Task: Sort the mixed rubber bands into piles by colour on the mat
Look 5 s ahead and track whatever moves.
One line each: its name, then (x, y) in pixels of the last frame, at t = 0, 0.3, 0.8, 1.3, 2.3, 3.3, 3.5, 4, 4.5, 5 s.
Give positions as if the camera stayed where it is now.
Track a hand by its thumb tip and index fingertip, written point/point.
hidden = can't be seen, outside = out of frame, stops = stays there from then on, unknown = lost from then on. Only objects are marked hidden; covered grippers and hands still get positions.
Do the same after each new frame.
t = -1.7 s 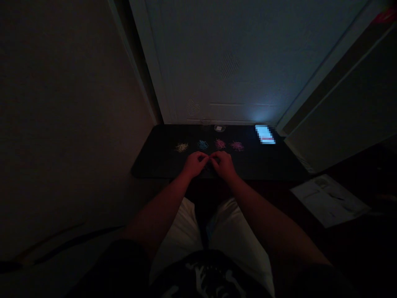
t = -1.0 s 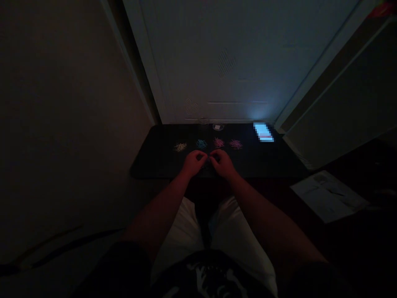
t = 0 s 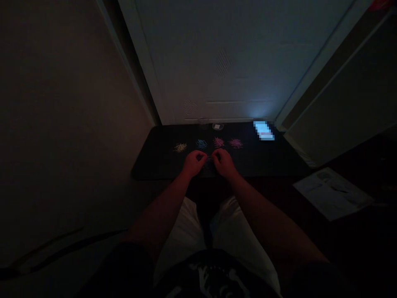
yellow rubber band: (208, 156) (208, 155) (208, 156) (208, 156) (208, 156) (202, 155) (204, 155) (181, 149) (181, 149) hidden
left hand: (206, 157)/(206, 157) (205, 157)/(205, 156) (206, 158)/(206, 157) (206, 157)/(206, 157) (206, 158)/(206, 157) (201, 154)/(201, 155) (203, 155)/(203, 156) (179, 149)/(179, 149) (179, 148)/(178, 149) (194, 158)/(194, 158)

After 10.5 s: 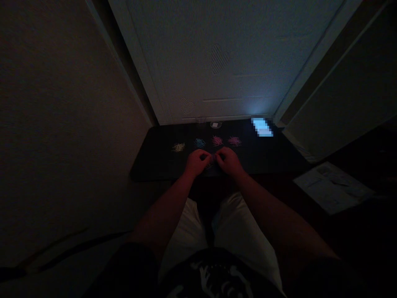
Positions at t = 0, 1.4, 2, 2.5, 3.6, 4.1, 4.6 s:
right hand: (217, 156)/(216, 158) (221, 152)/(220, 154) (227, 149)/(227, 152) (221, 152)/(220, 154) (216, 156)/(214, 157) (217, 156)/(216, 158) (221, 153)/(218, 154)

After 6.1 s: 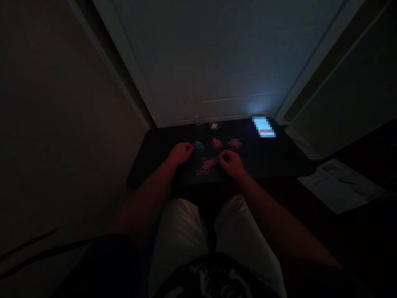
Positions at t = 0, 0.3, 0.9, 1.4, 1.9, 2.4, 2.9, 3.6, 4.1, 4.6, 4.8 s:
purple rubber band: hidden hidden (219, 157) (214, 157) (208, 158) (209, 160) (209, 159) (210, 160) (211, 159) (213, 157) (212, 155)
left hand: (194, 150)/(195, 150) (198, 152)/(202, 150) (218, 161)/(220, 157) (212, 159)/(213, 159) (207, 161)/(207, 160) stops
right hand: (220, 159)/(220, 160) (221, 157)/(221, 159) (219, 158)/(219, 159) (216, 160)/(215, 156) (209, 160)/(208, 159) (211, 160)/(210, 161) (212, 162)/(210, 161) (211, 162)/(210, 161) (212, 160)/(212, 161) (215, 157)/(214, 158) (213, 159)/(212, 156)

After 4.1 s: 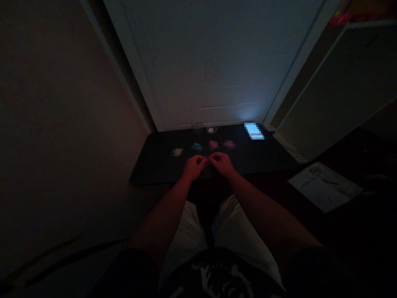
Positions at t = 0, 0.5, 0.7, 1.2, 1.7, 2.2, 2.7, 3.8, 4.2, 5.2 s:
purple rubber band: (208, 159) (210, 157) (209, 155) (209, 158) (216, 153) (215, 154) (231, 147) hidden hidden hidden
left hand: (206, 161)/(206, 161) (205, 160)/(204, 161) (205, 159)/(204, 161) (206, 161)/(206, 162) (205, 160)/(205, 162) (205, 159)/(205, 161) (190, 153)/(196, 155) (209, 164)/(208, 160) (204, 159)/(205, 157) (190, 160)/(192, 159)
right hand: (210, 159)/(209, 160) (212, 157)/(211, 158) (211, 158)/(209, 156) (211, 159)/(211, 159) (217, 153)/(218, 155) (216, 154)/(217, 155) (230, 147)/(229, 148) (220, 162)/(221, 162) (212, 164)/(213, 164) (223, 155)/(224, 156)

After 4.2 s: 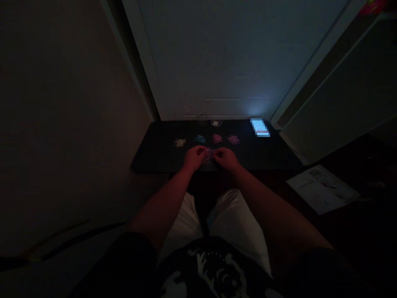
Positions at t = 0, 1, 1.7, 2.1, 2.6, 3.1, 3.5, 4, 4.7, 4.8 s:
pink rubber band: hidden hidden hidden (213, 149) (218, 140) (217, 139) hidden hidden hidden hidden
pink rubber band: hidden hidden hidden hidden hidden hidden hidden (217, 155) (210, 147) (207, 148)
left hand: (206, 152)/(207, 150) (192, 151)/(194, 150) (188, 153)/(192, 148) (188, 154)/(193, 149) (189, 155)/(194, 150) (194, 151)/(194, 151) (190, 148)/(192, 151) (196, 152)/(199, 153) (208, 149)/(209, 147) (207, 150)/(208, 149)
right hand: (214, 157)/(214, 157) (226, 149)/(226, 150) (233, 154)/(230, 147) (217, 153)/(212, 153) (221, 144)/(218, 146) (222, 145)/(219, 142) (216, 160)/(217, 159) (218, 155)/(218, 157) (212, 148)/(211, 151) (209, 149)/(209, 152)

